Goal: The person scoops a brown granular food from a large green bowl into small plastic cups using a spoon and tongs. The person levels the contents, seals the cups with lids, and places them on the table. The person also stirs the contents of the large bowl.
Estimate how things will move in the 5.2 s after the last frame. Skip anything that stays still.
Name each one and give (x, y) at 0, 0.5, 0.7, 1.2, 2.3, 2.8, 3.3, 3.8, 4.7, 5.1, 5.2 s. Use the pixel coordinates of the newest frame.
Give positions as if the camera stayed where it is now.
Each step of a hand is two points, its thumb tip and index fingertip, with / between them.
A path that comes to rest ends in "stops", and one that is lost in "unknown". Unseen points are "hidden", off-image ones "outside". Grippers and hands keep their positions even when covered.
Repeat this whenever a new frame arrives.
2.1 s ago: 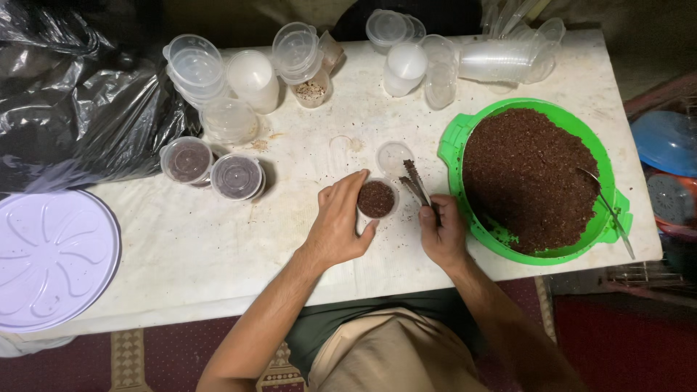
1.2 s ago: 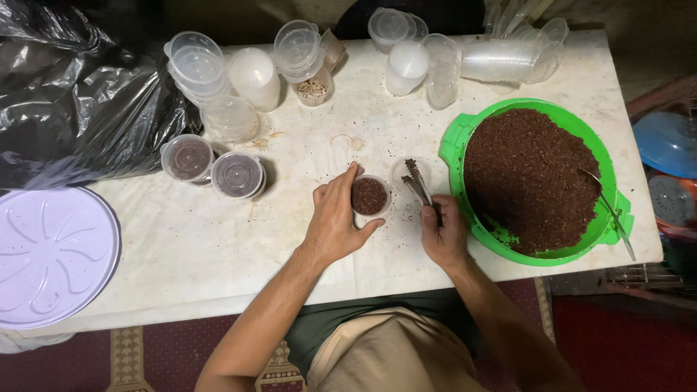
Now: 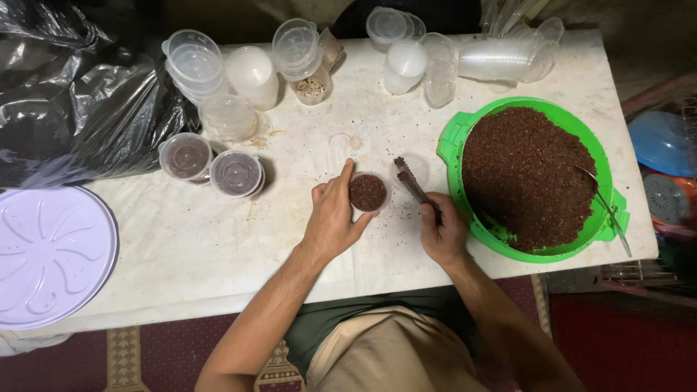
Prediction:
small metal tongs: (417, 191) (414, 213) (405, 217) (389, 216) (395, 207) (394, 199) (386, 203) (382, 209) (383, 214) stops
right hand: (427, 206)/(424, 197) (417, 226)/(414, 207) (406, 231)/(402, 212) (400, 231)/(384, 215) (411, 224)/(392, 206) (410, 218)/(393, 202) (402, 218)/(384, 201) (398, 222)/(381, 207) (400, 227)/(383, 213) (400, 230)/(382, 217) (408, 228)/(389, 214)

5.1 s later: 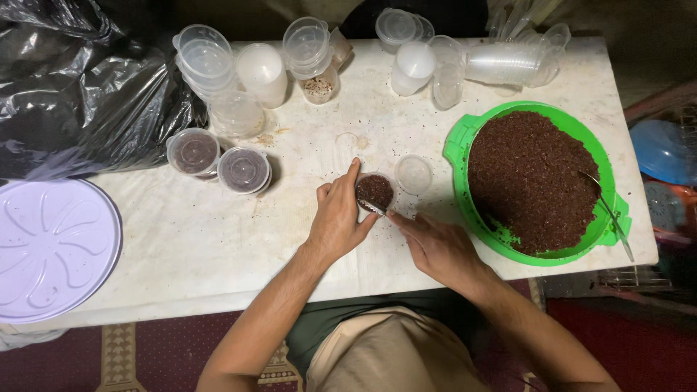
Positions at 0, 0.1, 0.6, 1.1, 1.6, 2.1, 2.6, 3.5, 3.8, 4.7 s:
small metal tongs: (388, 216) (392, 214) (395, 216) (402, 202) (410, 202) (401, 201) (409, 201) (415, 207) (413, 211) (400, 204)
right hand: (406, 229)/(387, 216) (413, 228)/(395, 214) (418, 229)/(395, 218) (420, 222)/(402, 205) (424, 223)/(410, 206) (415, 221)/(400, 202) (423, 224)/(409, 205) (430, 230)/(417, 209) (427, 235)/(415, 213) (414, 225)/(402, 205)

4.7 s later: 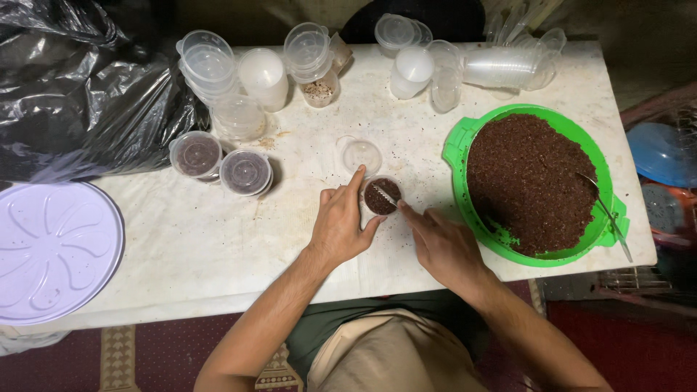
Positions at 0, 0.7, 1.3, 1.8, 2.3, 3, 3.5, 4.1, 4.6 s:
small metal tongs: (400, 206) (399, 210) (411, 215) (444, 214) (549, 249) (545, 240) (514, 231) (503, 221) (516, 218)
left hand: (380, 218)/(363, 168) (380, 218)/(361, 166) (381, 217)/(361, 166) (390, 230)/(353, 164) (512, 218)/(489, 227) (474, 211)/(477, 214) (463, 212)/(472, 214) stops
right hand: (414, 226)/(401, 207) (420, 229)/(402, 211) (432, 235)/(413, 221) (455, 232)/(441, 205) (543, 264)/(557, 249) (562, 244)/(570, 270) (537, 234)/(540, 257) (517, 225)/(512, 240) (534, 228)/(521, 237)

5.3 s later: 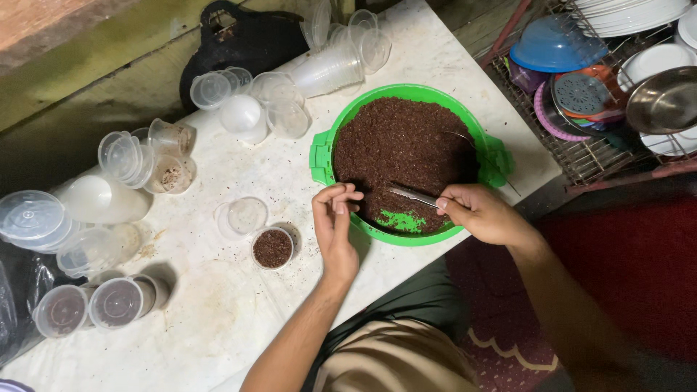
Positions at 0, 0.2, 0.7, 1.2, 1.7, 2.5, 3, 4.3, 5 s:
small metal tongs: (424, 198) (430, 197) (382, 208) (312, 232) (310, 246) (308, 250) (315, 249) (358, 216) (444, 212)
left hand: (337, 205)/(342, 190) (331, 191)/(346, 173) (308, 192)/(345, 166) (194, 261)/(241, 211) (208, 305)/(198, 216) (241, 272)/(222, 243) (286, 267)/(250, 251) (316, 286)/(271, 266) (357, 220)/(350, 216)
right hand: (443, 202)/(439, 216) (449, 201)/(446, 214) (409, 212)/(410, 226) (330, 229)/(334, 241) (325, 249)/(330, 245) (318, 257)/(318, 243) (321, 258)/(323, 244) (381, 225)/(382, 225) (461, 203)/(481, 233)

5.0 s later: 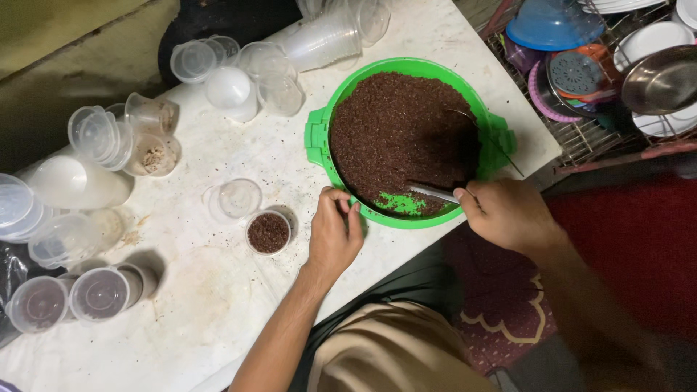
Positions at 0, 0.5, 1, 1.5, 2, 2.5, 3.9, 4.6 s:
small metal tongs: (444, 195) (416, 188) (407, 188) (423, 184) (420, 180) (341, 211) (303, 232) (300, 234)
left hand: (354, 204)/(347, 200) (354, 206)/(348, 203) (354, 206)/(348, 203) (351, 206)/(343, 202) (345, 214)/(332, 206) (272, 252)/(258, 246) (275, 254)/(236, 227) (276, 254)/(235, 227)
right hand: (463, 186)/(482, 217) (432, 183)/(442, 208) (420, 186)/(426, 202) (442, 184)/(444, 199) (440, 181)/(444, 199) (368, 207)/(375, 223) (319, 241)/(315, 230) (312, 240)/(310, 229)

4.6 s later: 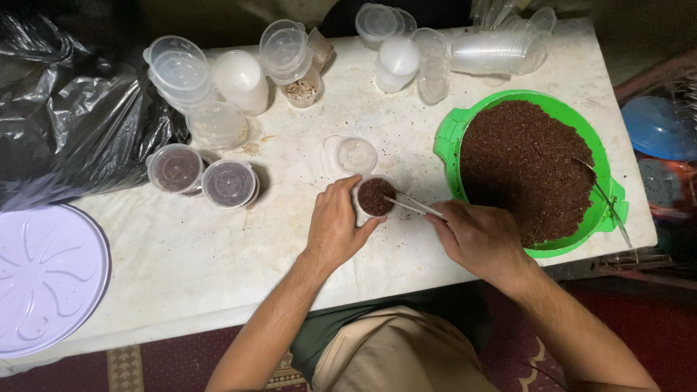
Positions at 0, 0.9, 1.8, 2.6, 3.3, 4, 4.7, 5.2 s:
right hand: (430, 218)/(432, 207) (415, 227)/(423, 214) (434, 218)/(429, 219) (429, 205)/(430, 208) (437, 215)/(441, 221) (439, 219)/(445, 230) (441, 217)/(450, 229) (431, 212)/(437, 223)

